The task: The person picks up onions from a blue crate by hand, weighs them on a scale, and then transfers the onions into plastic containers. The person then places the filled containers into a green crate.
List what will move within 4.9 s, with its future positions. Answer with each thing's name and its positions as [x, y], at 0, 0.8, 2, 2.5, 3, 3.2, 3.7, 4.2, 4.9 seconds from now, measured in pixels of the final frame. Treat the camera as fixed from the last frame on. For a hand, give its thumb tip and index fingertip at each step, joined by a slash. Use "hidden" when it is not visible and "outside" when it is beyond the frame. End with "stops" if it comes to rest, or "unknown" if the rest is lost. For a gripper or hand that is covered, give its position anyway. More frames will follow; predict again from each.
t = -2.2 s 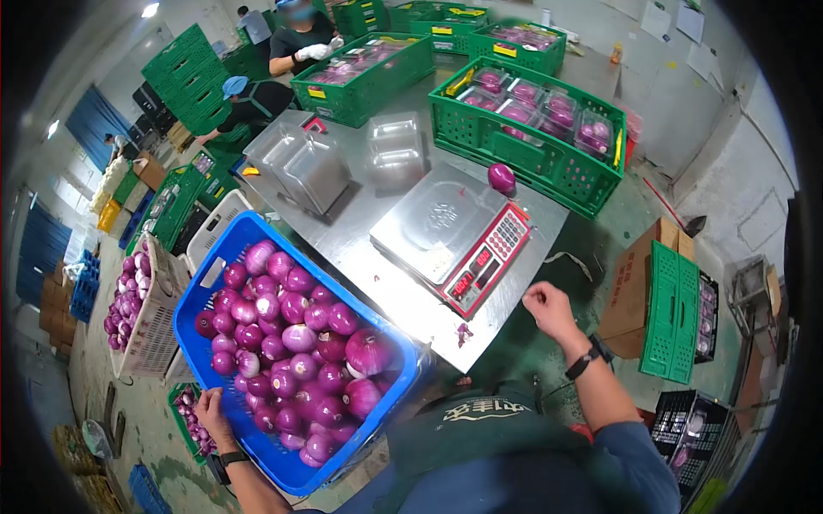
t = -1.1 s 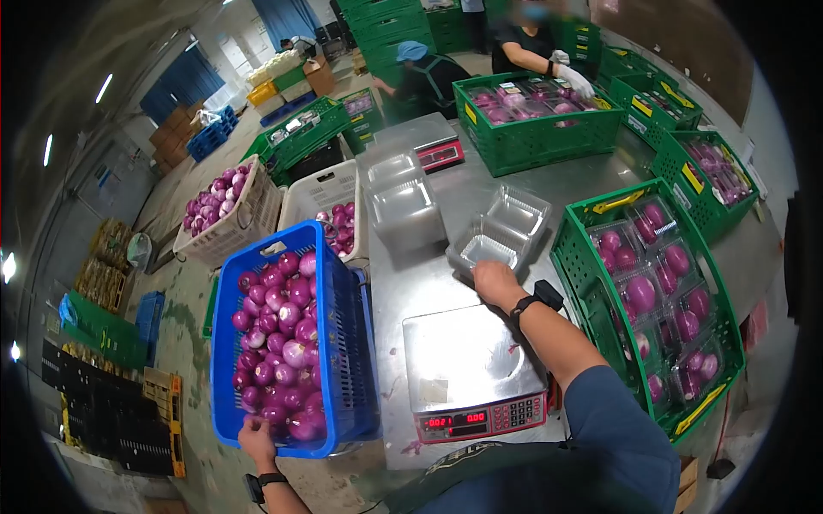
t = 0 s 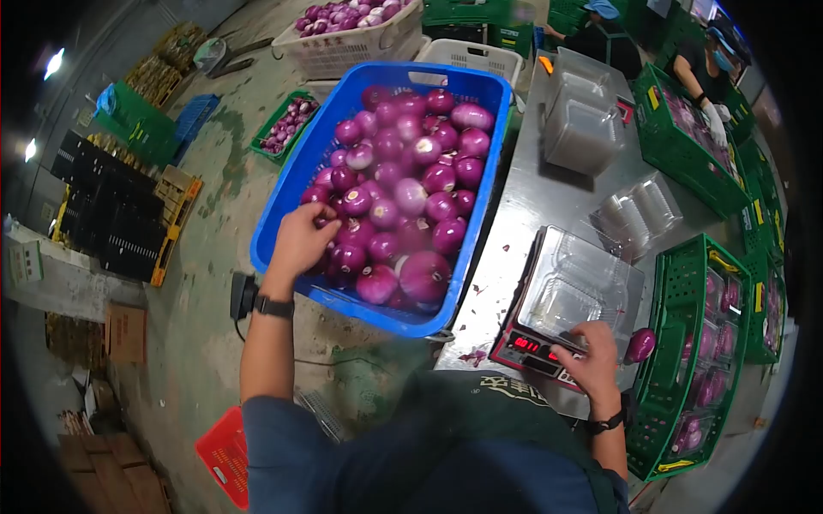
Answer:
large dark red onion: [640, 344] [640, 344] [643, 333] [644, 336] [663, 356] [656, 366] [647, 354] [640, 344] [640, 343]
left hand: [337, 226]/[329, 219] [346, 223]/[336, 213] [313, 146]/[305, 146] [307, 202]/[301, 198] [386, 259]/[385, 231] [392, 256]/[394, 224] [408, 251]/[419, 217] [389, 175]/[386, 155] [445, 146]/[447, 125]
right hand: [559, 348]/[575, 337] [621, 383]/[625, 382] [636, 349]/[658, 321] [639, 348]/[658, 323] [652, 354]/[673, 352] [669, 365]/[666, 358] [672, 358]/[658, 333] [664, 351]/[654, 327] [654, 351]/[653, 326]

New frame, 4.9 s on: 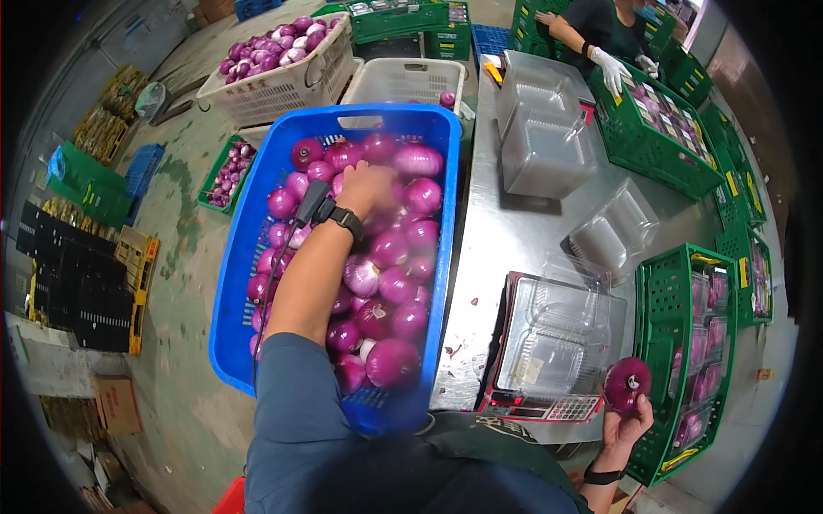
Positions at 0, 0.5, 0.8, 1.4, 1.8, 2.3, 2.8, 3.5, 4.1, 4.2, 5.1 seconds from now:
clear plastic clamshell container: [556, 334] [556, 334] [556, 334] [556, 334] [558, 332] [559, 348] [561, 363] [704, 406] [685, 391] stops
large dark red onion: [628, 384] [625, 373] [614, 362] [569, 359] [573, 358] [573, 358] [573, 358] [573, 358] [573, 358] [573, 358] hidden
light purple onion: [374, 189] [383, 193] [505, 357] [536, 370] [534, 367] [534, 367] [534, 367] [534, 367] [534, 367] [534, 367] hidden
left hand: [391, 207]/[390, 179] [372, 198]/[390, 162] [539, 420]/[536, 329] [556, 391]/[560, 364] [528, 386]/[510, 362] [516, 401]/[522, 392] [535, 402]/[530, 400] [597, 458]/[611, 446] [426, 392]/[411, 370] [399, 358]/[388, 348] [357, 276]/[342, 258]
right hand: [642, 399]/[639, 369] [642, 390]/[639, 358] [617, 396]/[640, 348] [577, 390]/[595, 360] [607, 361]/[621, 339] [606, 352]/[625, 318] [608, 403]/[610, 385] [718, 429]/[721, 423] [689, 401]/[690, 406] [689, 416]/[698, 415] [639, 271]/[643, 257]

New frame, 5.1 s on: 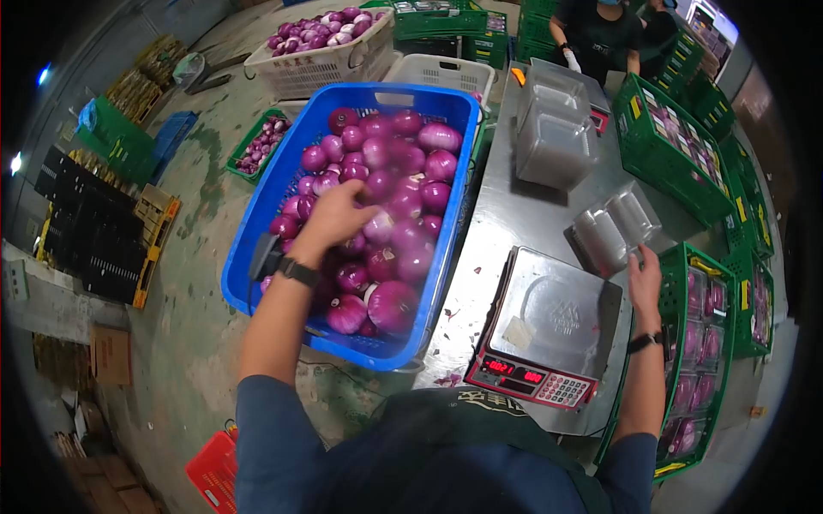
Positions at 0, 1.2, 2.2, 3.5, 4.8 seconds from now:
clear plastic clamshell container: [617, 227] [560, 303] [560, 303] [555, 308] [657, 382]
red onion: hidden [509, 297] [603, 348] [544, 312] [654, 438]
light purple onion: hidden hidden [432, 166] [642, 440] [642, 440]
left hand: [375, 212]/[364, 197] [502, 283]/[496, 260] [453, 168]/[443, 147] [527, 329]/[517, 301] [602, 425]/[606, 413]
right hand: [635, 256]/[640, 244] [479, 343]/[514, 270] [607, 319]/[613, 306] [600, 321]/[616, 306] [686, 424]/[694, 424]

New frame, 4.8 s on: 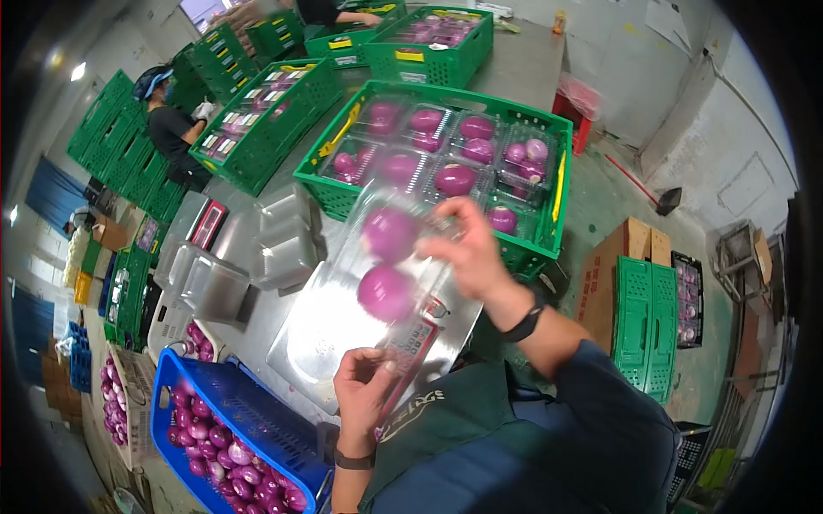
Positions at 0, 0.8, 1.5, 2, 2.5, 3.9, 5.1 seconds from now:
clear plastic clamshell container: [386, 260] [519, 212] [473, 213] [473, 213] [473, 213] [473, 213] hidden
green crate of packed onions: [440, 170] [440, 170] [448, 161] [477, 135] [495, 127] [522, 55] [513, 58]
empty green folding crate: [644, 328] [644, 328] [644, 328] [644, 328] [644, 328] hidden [601, 361]
left hand: [388, 362]/[377, 354] [448, 345]/[442, 344] [465, 304]/[460, 305] [423, 225]/[410, 234] [469, 169]/[450, 166] [564, 75]/[537, 71] [652, 294]/[652, 295]
right hand: [417, 243]/[437, 214] [529, 205]/[533, 189] [532, 235]/[546, 232] [592, 161]/[598, 153] [604, 119]/[603, 110] [561, 37]/[564, 41] [628, 193]/[625, 196]

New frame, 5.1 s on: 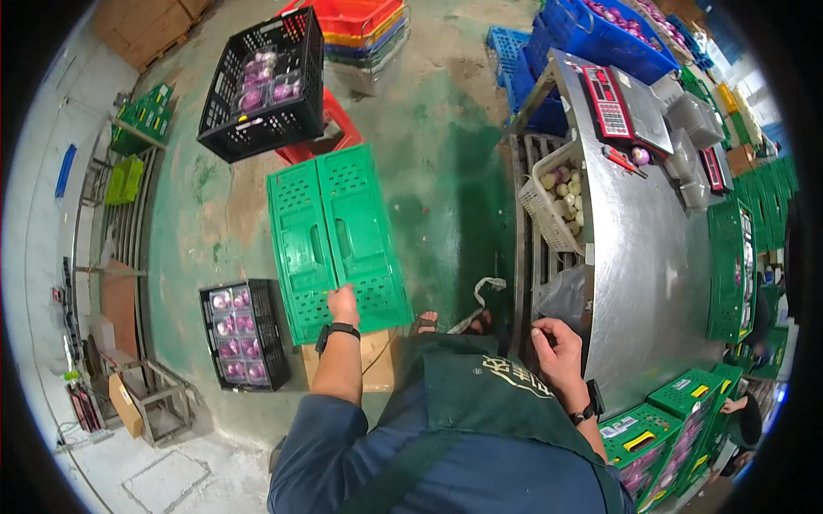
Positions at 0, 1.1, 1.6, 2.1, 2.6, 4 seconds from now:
empty green folding crate: [337, 242] [350, 223] [381, 167] [546, 167] [678, 234] [678, 303]
left hand: [351, 286]/[345, 289] [333, 238]/[315, 241] [370, 206]/[355, 199] [488, 199]/[477, 171] [663, 234]/[680, 233] [704, 310]/[711, 306]
right hand: [537, 333]/[538, 327] [539, 227]/[538, 225] [550, 201]/[548, 200] [624, 205]/[625, 199] [672, 329]/[667, 325] [643, 356]/[643, 368]

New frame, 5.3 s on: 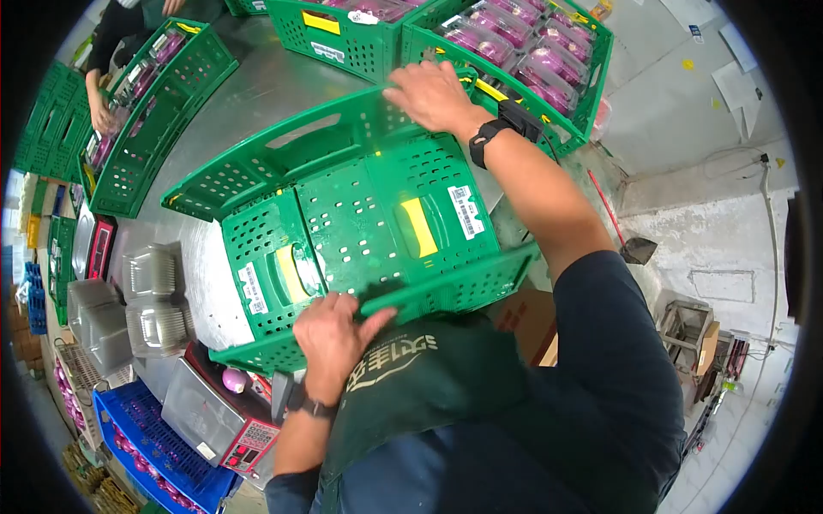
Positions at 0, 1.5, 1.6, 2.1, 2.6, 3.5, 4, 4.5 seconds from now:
empty green folding crate: [354, 231] [362, 238] [367, 233] [355, 228] [362, 234] [353, 243] [308, 259] [310, 278]
left hand: [391, 313]/[351, 318] [387, 375]/[358, 374] [382, 372]/[354, 370] [251, 388]/[234, 385] [134, 347]/[127, 347] [334, 290]/[314, 284] [206, 326]/[199, 322] [229, 430]/[217, 424]
right hand: [390, 97]/[397, 86] [522, 202]/[530, 195] [523, 211]/[516, 195] [524, 227]/[522, 209] [539, 188]/[539, 167] [549, 205]/[556, 184] [539, 199]/[542, 178] [529, 204]/[525, 174]

